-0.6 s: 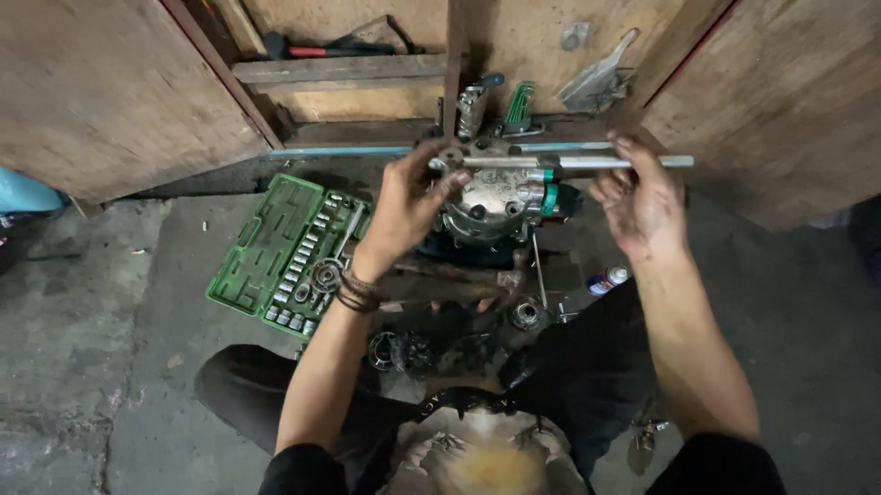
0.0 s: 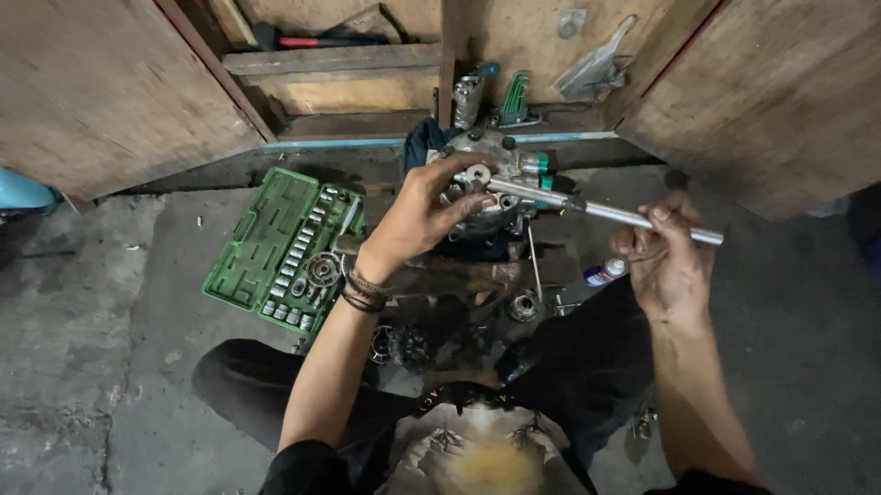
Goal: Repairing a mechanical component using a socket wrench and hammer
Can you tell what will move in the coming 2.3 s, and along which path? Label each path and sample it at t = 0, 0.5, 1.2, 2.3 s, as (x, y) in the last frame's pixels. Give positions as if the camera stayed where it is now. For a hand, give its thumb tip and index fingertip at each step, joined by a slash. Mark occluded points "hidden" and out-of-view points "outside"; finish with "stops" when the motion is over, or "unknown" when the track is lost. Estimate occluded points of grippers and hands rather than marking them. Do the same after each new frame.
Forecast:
long silver socket wrench: (588, 208) (579, 213) (585, 192) (569, 141)
left hand: (486, 202)/(488, 163) (483, 204)/(487, 164) (483, 214)/(468, 202) (487, 194)/(483, 162)
right hand: (660, 212)/(657, 215) (641, 216)/(636, 221) (638, 191)/(652, 197) (595, 153)/(600, 126)

